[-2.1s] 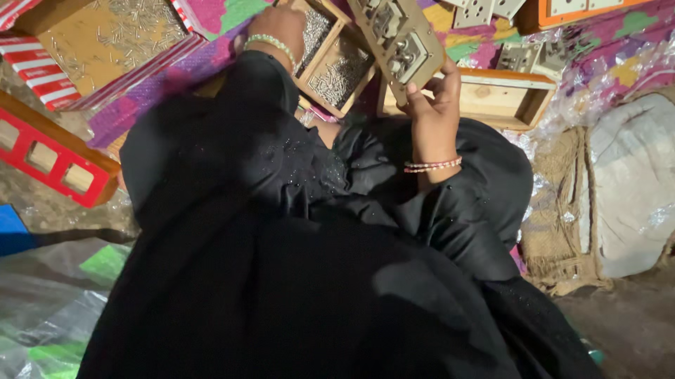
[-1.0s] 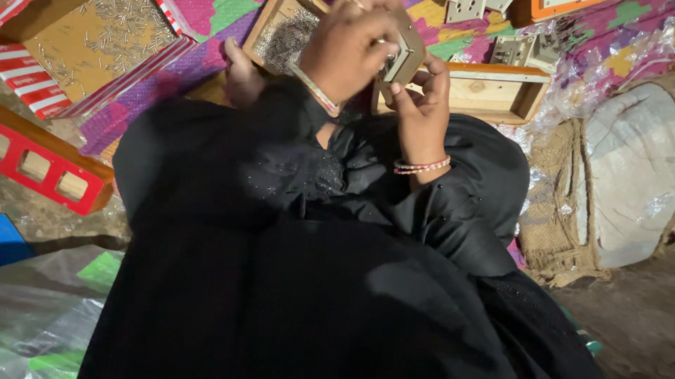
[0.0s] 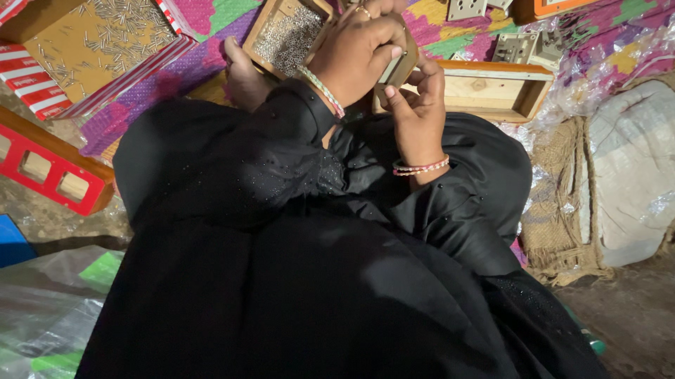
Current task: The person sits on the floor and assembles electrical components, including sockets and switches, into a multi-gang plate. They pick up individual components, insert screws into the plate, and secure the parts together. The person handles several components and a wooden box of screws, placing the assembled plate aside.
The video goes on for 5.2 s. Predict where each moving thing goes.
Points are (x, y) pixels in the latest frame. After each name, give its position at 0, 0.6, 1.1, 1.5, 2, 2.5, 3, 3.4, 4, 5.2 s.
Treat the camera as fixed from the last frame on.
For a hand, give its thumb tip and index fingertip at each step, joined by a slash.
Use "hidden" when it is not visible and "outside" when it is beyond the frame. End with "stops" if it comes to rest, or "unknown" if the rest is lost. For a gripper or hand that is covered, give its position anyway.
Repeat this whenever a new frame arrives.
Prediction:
blue-fronted multi-gang switch plate: (378, 25) (374, 32) (377, 32) (378, 39) (377, 40) (379, 41) (383, 37) (389, 34) (394, 31) (448, 177)
left hand: (397, 49)/(395, 43) (396, 55)/(393, 51) (391, 62)/(389, 54) (398, 65)/(394, 61) (396, 66)/(394, 60) (393, 65)/(396, 60) (386, 77)/(397, 76) (390, 77)/(404, 64) (392, 73)/(404, 57) (338, 169)/(347, 118)
right hand: (389, 87)/(413, 56) (383, 96)/(407, 64) (382, 97)/(407, 65) (382, 98)/(406, 69) (382, 98)/(406, 71) (384, 100)/(406, 72) (384, 99)/(408, 73) (386, 101)/(410, 73) (392, 96)/(416, 69) (608, 190)/(606, 165)

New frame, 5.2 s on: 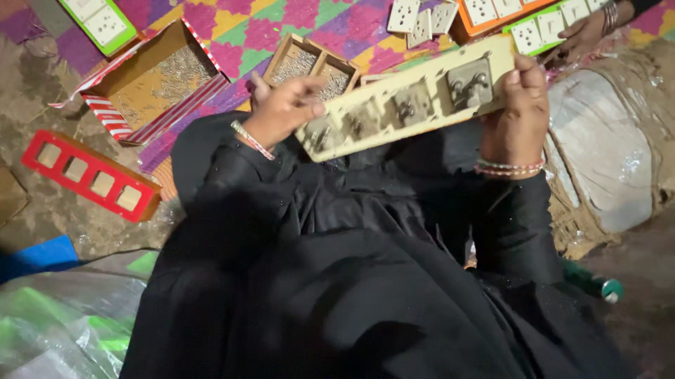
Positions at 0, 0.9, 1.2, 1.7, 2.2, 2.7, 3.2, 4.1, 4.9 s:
blue-fronted multi-gang switch plate: (406, 100) (350, 132) (287, 86) (276, 80) (223, 100) (303, 184) (343, 164) (265, 50) hidden
long wooden switchboard box: (395, 78) (395, 78) (417, 77) (421, 61) (393, 59) (361, 165) (354, 179) (293, 80) hidden
left hand: (325, 111)/(327, 83) (310, 162)/(347, 171) (254, 125)/(302, 127) (240, 134)/(300, 132) (229, 169)/(245, 118) (275, 231)/(264, 164) (316, 203)/(319, 143) (279, 123)/(239, 53) (126, 41)/(107, 40)
right hand: (515, 72)/(508, 58) (483, 104)/(488, 81) (459, 106)/(456, 92) (485, 67)/(476, 68) (477, 80)/(475, 79) (412, 165)/(406, 153) (431, 165)/(441, 122) (426, 150)/(431, 116) (426, 133)/(421, 115)

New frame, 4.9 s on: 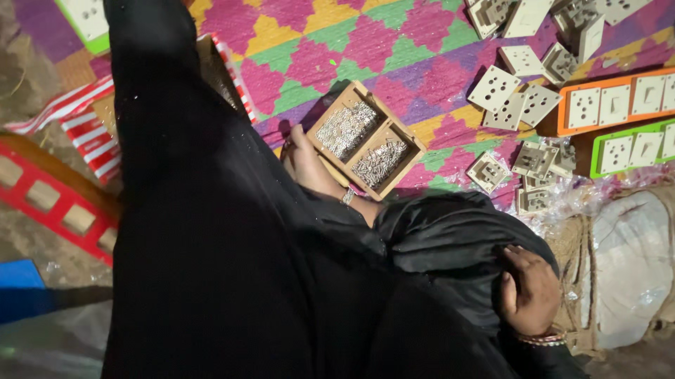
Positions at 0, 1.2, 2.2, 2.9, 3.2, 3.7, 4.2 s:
white square socket: hidden hidden hidden (529, 141) (476, 233) (395, 280) (374, 283)
left hand: (156, 15)/(129, 5) (367, 259)/(373, 233) (360, 254)/(355, 240) (369, 238)/(364, 224) (378, 222)/(377, 212) (380, 283)/(386, 261) (326, 260)/(323, 250)
right hand: (508, 270)/(508, 249) (526, 175)/(570, 153) (523, 117)/(527, 109) (544, 156)/(548, 146) (484, 250)/(491, 221) (392, 289)/(405, 252) (374, 288)/(370, 265)

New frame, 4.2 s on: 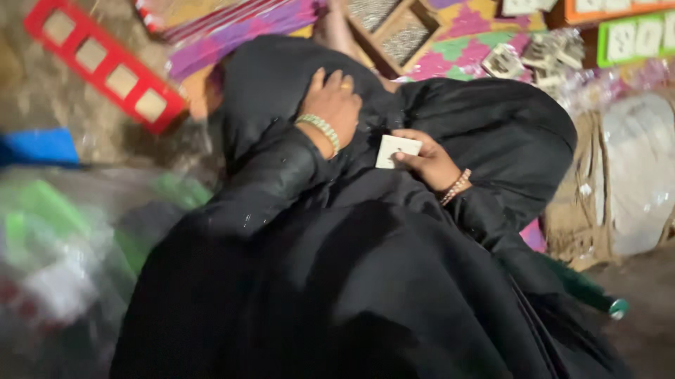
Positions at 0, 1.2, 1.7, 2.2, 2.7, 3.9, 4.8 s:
two-compartment wooden screw tray: (390, 21) (377, 23) outside outside outside stops
white square socket: (399, 153) (383, 136) (385, 132) (379, 133) (368, 129) (466, 107) (537, 84)
left hand: (354, 108)/(352, 98) (374, 36)/(365, 29) outside outside (417, 59)/(418, 62) (381, 101)/(384, 78) (404, 110)/(401, 78)
right hand: (399, 156)/(395, 136) (387, 146)/(376, 128) (390, 143)/(378, 125) (381, 144)/(371, 126) (366, 141)/(357, 119) (491, 113)/(482, 90) (553, 82)/(566, 57)

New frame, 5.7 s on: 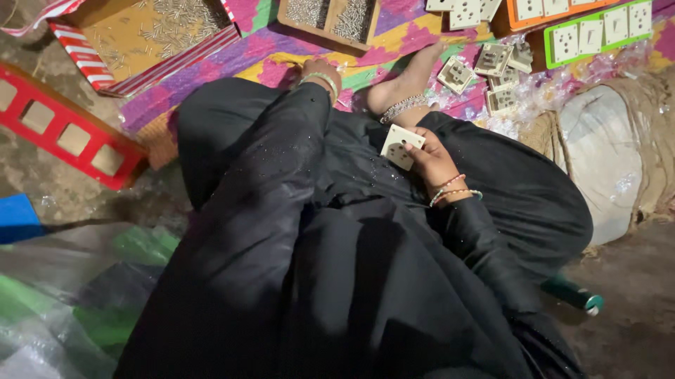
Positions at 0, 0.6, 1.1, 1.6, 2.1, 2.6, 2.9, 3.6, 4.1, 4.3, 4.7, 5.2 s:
white square socket: (402, 146) (405, 153) (425, 127) (399, 106) (390, 106) (392, 101) (396, 88) (412, 76) (423, 76) (416, 77) (409, 79) (408, 79)
small thin screwdriver: hidden hidden (346, 95) (375, 107) (370, 100) (370, 97) (373, 91) (381, 93) (381, 100) (380, 100) stops
left hand: (330, 89)/(327, 81) (340, 133)/(340, 123) (337, 119)/(340, 111) (374, 114)/(370, 112) (370, 113)/(366, 109) (374, 101)/(370, 105) (373, 106)/(369, 100) (383, 102)/(372, 103) (382, 106)/(369, 108) stops
right hand: (405, 146)/(403, 135) (409, 149)/(409, 138) (428, 128)/(435, 112) (402, 104)/(405, 92) (391, 108)/(396, 91) (392, 106)/(395, 88) (396, 98)/(399, 78) (413, 82)/(423, 69) (426, 76)/(435, 62) (417, 77)/(427, 63) (407, 83)/(416, 70) (406, 83)/(416, 69)

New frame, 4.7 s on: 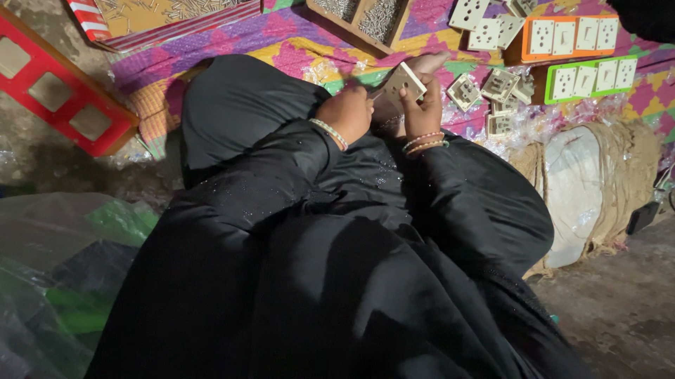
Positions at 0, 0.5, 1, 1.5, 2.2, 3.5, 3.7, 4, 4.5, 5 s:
white square socket: (404, 86) (403, 87) (401, 91) (390, 99) (386, 102) (388, 99) (385, 101) (384, 99) (389, 97) (399, 90)
small thin screwdriver: (372, 97) (369, 98) (376, 89) (373, 93) (367, 96) (371, 91) (367, 95) (368, 92) (372, 91) (375, 77)
left hand: (371, 102)/(360, 103) (370, 104)/(359, 104) (374, 102)/(368, 93) (374, 106)/(365, 100) (371, 104)/(361, 115) (369, 100)/(363, 94) (370, 100)/(364, 102) (363, 98)/(362, 92) (369, 95)/(364, 92) (370, 91)/(367, 81)
right hand: (401, 90)/(412, 80) (401, 90)/(413, 79) (399, 104)/(414, 83) (386, 107)/(399, 93) (383, 112)/(391, 97) (385, 105)/(395, 92) (384, 108)/(393, 96) (383, 108)/(393, 95) (384, 109)/(396, 93) (395, 98)/(410, 79)

